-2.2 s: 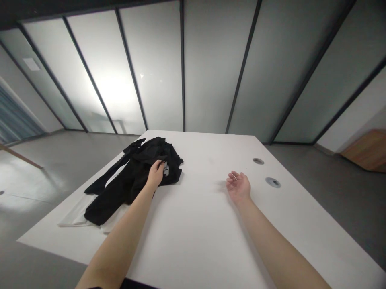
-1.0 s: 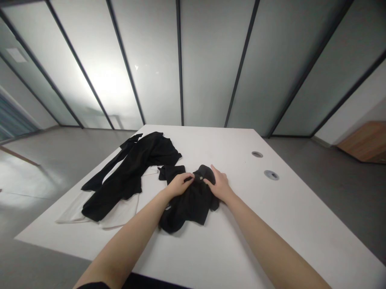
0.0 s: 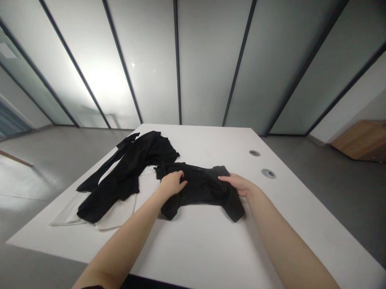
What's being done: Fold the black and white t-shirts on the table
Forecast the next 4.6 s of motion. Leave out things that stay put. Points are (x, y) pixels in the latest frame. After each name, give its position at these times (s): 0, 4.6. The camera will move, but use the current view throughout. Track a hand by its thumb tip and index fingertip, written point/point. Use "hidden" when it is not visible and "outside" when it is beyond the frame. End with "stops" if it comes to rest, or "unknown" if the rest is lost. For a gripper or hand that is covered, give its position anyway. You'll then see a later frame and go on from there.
black Nike t-shirt: (201, 188) (209, 179)
left hand: (187, 183)/(183, 179) (160, 157)/(164, 155)
right hand: (217, 180)/(216, 177) (246, 163)/(233, 164)

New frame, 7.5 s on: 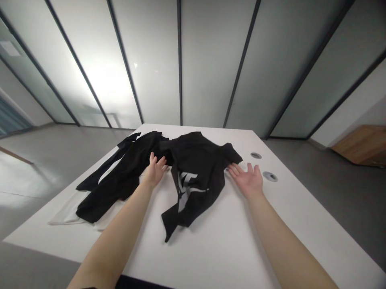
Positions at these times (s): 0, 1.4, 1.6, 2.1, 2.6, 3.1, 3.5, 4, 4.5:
black Nike t-shirt: (198, 175) (205, 167) (206, 167) (206, 166) (206, 165) (205, 169) (201, 168) (201, 169) (204, 168)
left hand: (158, 156)/(158, 152) (183, 173)/(182, 178) (175, 168)/(176, 164) (169, 160)/(167, 158) (165, 152)/(163, 150) (196, 184)/(191, 173) (184, 180)/(180, 170) (195, 200)/(191, 178) (187, 189)/(185, 175)
right hand: (252, 162)/(245, 159) (223, 174)/(218, 169) (204, 184)/(204, 173) (206, 184)/(207, 174) (207, 181)/(208, 171) (214, 176)/(218, 175) (233, 178)/(235, 169) (210, 185)/(216, 173) (219, 183)/(224, 184)

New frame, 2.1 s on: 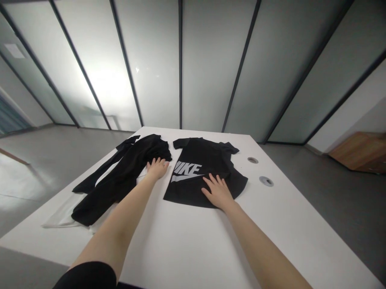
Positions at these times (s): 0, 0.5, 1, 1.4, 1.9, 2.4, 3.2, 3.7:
black Nike t-shirt: (204, 170) (203, 169) (202, 173) (198, 171) (198, 173) (201, 172) (202, 182) (201, 202)
left hand: (167, 163)/(165, 161) (163, 155)/(161, 153) (193, 188)/(189, 177) (181, 183)/(178, 174) (192, 204)/(188, 182) (185, 192)/(183, 178) (187, 191)/(186, 182) (185, 191)/(184, 181)
right hand: (203, 188)/(204, 178) (204, 185)/(205, 175) (211, 180)/(215, 179) (230, 182)/(232, 173) (207, 189)/(213, 177) (216, 187)/(221, 188) (207, 194)/(209, 181) (206, 191)/(208, 181)

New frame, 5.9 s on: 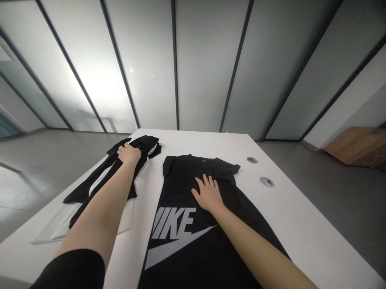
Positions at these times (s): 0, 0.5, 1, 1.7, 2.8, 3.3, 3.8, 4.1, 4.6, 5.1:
black Nike t-shirt: hidden (200, 217) (196, 221) (198, 213) (199, 212) (197, 212) (196, 211) (195, 211) (198, 214) (202, 237)
left hand: (135, 148)/(128, 142) (186, 178)/(183, 169) (182, 186)/(178, 176) (185, 180)/(182, 171) (155, 162)/(154, 162) (176, 167)/(175, 165) (174, 175)/(169, 168) (171, 174)/(167, 167) (184, 183)/(178, 173) (188, 205)/(181, 196)

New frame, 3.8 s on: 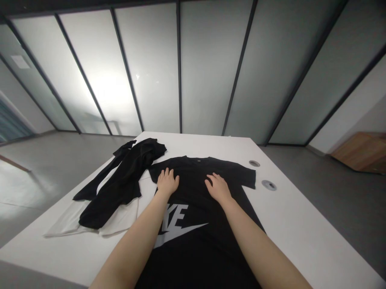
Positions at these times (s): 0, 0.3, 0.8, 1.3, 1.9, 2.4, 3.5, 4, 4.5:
black Nike t-shirt: (198, 212) (197, 213) (200, 215) (203, 237) (202, 224) (202, 219) (204, 234) stops
left hand: (177, 176)/(172, 170) (174, 175)/(170, 169) (186, 184)/(181, 175) (190, 205)/(183, 197) (190, 173)/(185, 167) (182, 170)/(177, 163) (192, 180)/(188, 172) stops
right hand: (207, 180)/(208, 175) (217, 179)/(220, 173) (218, 181)/(220, 175) (218, 201)/(223, 196) (206, 177)/(212, 168) (215, 171)/(221, 165) (215, 186)/(221, 176) (218, 182)/(222, 175) (217, 182)/(223, 174)

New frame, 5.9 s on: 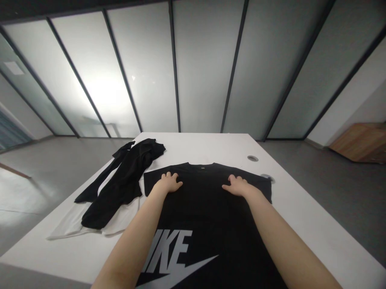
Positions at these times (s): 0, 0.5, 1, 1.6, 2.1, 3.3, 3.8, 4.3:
black Nike t-shirt: (204, 225) (200, 213) (198, 213) (200, 216) (203, 217) (205, 217) stops
left hand: (182, 182)/(177, 178) (184, 172)/(179, 168) (165, 171)/(162, 167) (159, 170)/(156, 168) (159, 165)/(161, 162) (186, 178)/(183, 169) stops
right hand: (223, 185)/(229, 180) (214, 174)/(217, 168) (227, 167)/(223, 165) (229, 173)/(226, 170) (230, 175)/(228, 172) (230, 174)/(229, 169) (258, 177)/(272, 179) (257, 171)/(261, 169)

